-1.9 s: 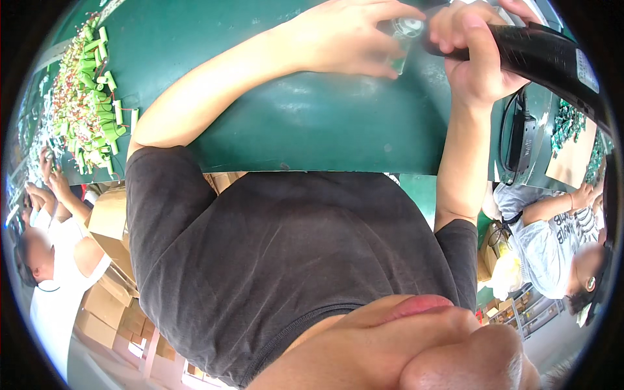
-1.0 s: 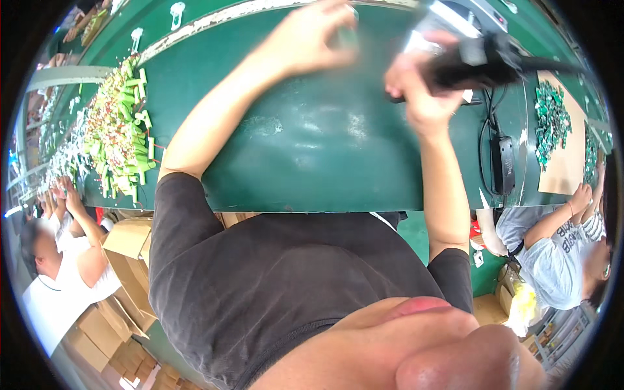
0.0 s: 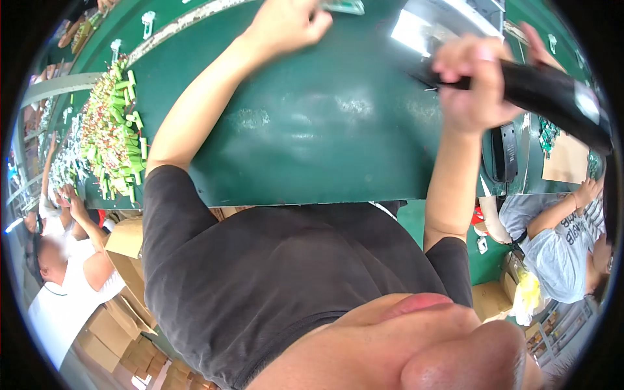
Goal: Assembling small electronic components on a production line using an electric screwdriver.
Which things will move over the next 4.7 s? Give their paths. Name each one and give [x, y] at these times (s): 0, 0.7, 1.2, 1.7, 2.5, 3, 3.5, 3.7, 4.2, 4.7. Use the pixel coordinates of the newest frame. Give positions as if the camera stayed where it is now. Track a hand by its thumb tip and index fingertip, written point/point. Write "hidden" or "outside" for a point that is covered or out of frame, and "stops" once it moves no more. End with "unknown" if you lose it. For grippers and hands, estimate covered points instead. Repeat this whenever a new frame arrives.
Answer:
black electric screwdriver: [527, 88] [481, 58] [448, 49] [440, 47] [420, 42] [517, 79] [513, 61] [462, 58] [435, 57] [440, 58]
clear plastic housing with circuit board: [341, 7] [371, 86] [371, 86] [371, 88] hidden hidden hidden hidden hidden hidden
left hand: [334, 11]/outside [361, 111]/[365, 89] [361, 113]/[367, 92] [360, 113]/[367, 101] outside [324, 3]/outside [360, 104]/[364, 87] [361, 107]/[366, 90] stops
right hand: [486, 54]/[525, 32] [453, 41]/[482, 5] [397, 38]/outside [390, 37]/outside [369, 47]/[390, 12] [479, 53]/[489, 35] [498, 41]/[485, 46] [432, 41]/outside [390, 41]/outside [377, 49]/[417, 13]

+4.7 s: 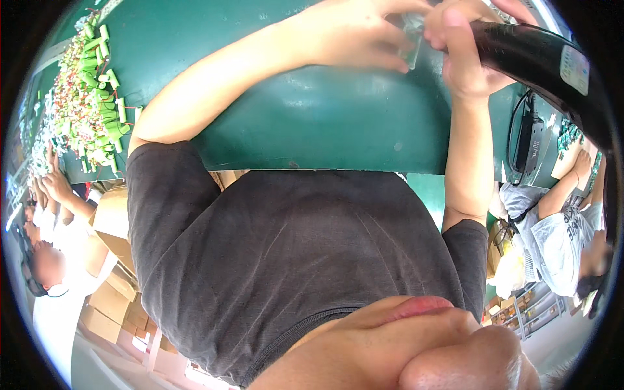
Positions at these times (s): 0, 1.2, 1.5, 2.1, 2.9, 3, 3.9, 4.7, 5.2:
black electric screwdriver: [527, 55] [586, 125] [579, 79] [537, 56] [536, 46] [540, 57] outside hidden [552, 69]
clear plastic housing with circuit board: hidden [406, 3] [418, 35] [418, 38] [412, 34] [415, 35] hidden hidden hidden
clear plastic housing with circuit board: hidden hidden hidden hidden hidden hidden hidden [398, 11] [410, 41]
left hand: [398, 66]/[407, 48] [410, 25]/[406, 13] [404, 63]/[419, 42] [399, 65]/[407, 46] [402, 62]/[413, 42] [404, 61]/[411, 38] unknown

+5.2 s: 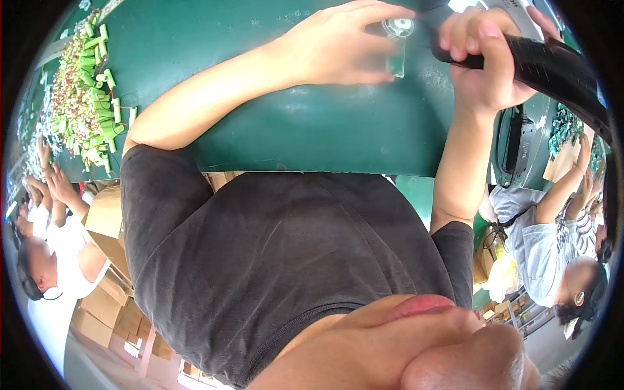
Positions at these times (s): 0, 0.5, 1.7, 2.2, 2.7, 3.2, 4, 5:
black electric screwdriver: [536, 64] [509, 43] [479, 3] [545, 62] [583, 83] [538, 65] [512, 44] [511, 45]
clear plastic housing with circuit board: hidden hidden hidden hidden [423, 18] [410, 41] [405, 40] [402, 45]

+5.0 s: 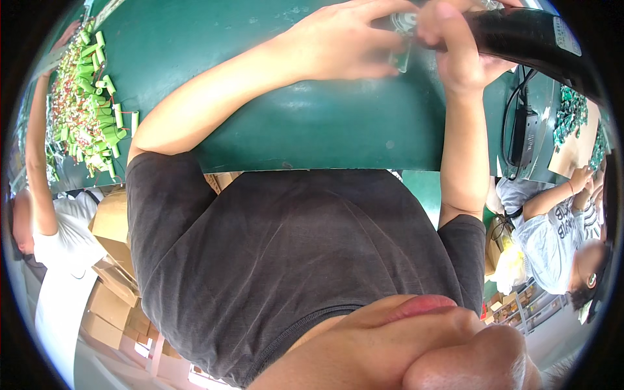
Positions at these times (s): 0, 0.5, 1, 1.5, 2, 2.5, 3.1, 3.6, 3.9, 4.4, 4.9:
black electric screwdriver: [512, 35] [547, 49] hidden [542, 43] [501, 20] [493, 20] [494, 15] [499, 13] stops
left hand: [392, 70]/[401, 45] outside unknown
right hand: [444, 3]/outside [499, 15]/[522, 6] unknown

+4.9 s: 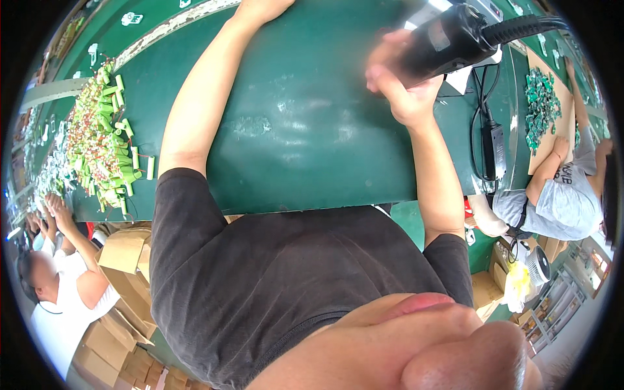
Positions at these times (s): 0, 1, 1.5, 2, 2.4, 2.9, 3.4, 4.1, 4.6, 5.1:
black electric screwdriver: [441, 45] [445, 49] [438, 46] [466, 56] [531, 87] [462, 72] [445, 66] [450, 53] [416, 44] [539, 108]
clear plastic housing with circuit board: hidden hidden hidden hidden [366, 74] [369, 88] [369, 90] hidden hidden hidden
left hand: outside outside outside outside [351, 108]/[357, 106] [356, 113]/[370, 89] [356, 114]/[369, 92] [299, 12]/outside outside [316, 39]/[336, 22]
right hand: [371, 66]/[384, 33] [373, 70]/[384, 37] [368, 65]/[378, 32] [407, 50]/[447, 21] [511, 51]/[503, 59] [425, 51]/[472, 21] [403, 46]/[446, 18] [387, 51]/[427, 22] [355, 57]/[379, 22] [520, 65]/[561, 79]

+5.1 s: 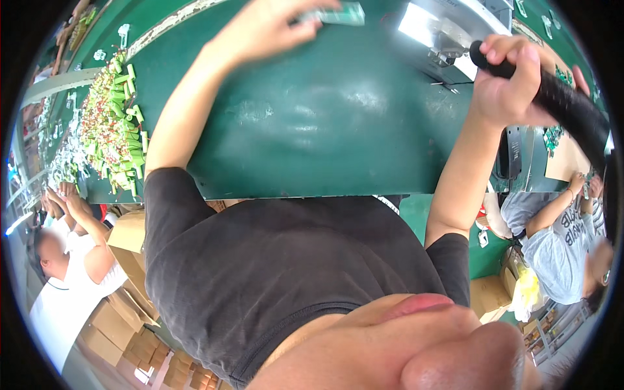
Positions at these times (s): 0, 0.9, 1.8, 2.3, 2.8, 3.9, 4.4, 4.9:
black electric screwdriver: [551, 93] [449, 45] [438, 35] [433, 38] [430, 44] [405, 33] [542, 78] [473, 53]
clear plastic housing with circuit board: [336, 15] [370, 77] [368, 75] [368, 76] [365, 69] hidden hidden hidden
clear plastic housing with circuit board: hidden hidden hidden hidden hidden hidden [349, 43] [365, 73]
left hand: [313, 25]/[332, 7] [358, 98]/[364, 81] [354, 100]/[362, 86] [353, 100]/[363, 89] [357, 88]/[361, 73] outside [352, 53]/[361, 29] [364, 99]/[367, 75]
right hand: [527, 43]/[573, 62] [400, 30]/outside [389, 29]/outside [380, 33]/outside [379, 41]/outside [353, 41]/[371, 20] [517, 38]/[545, 29] [446, 27]/outside

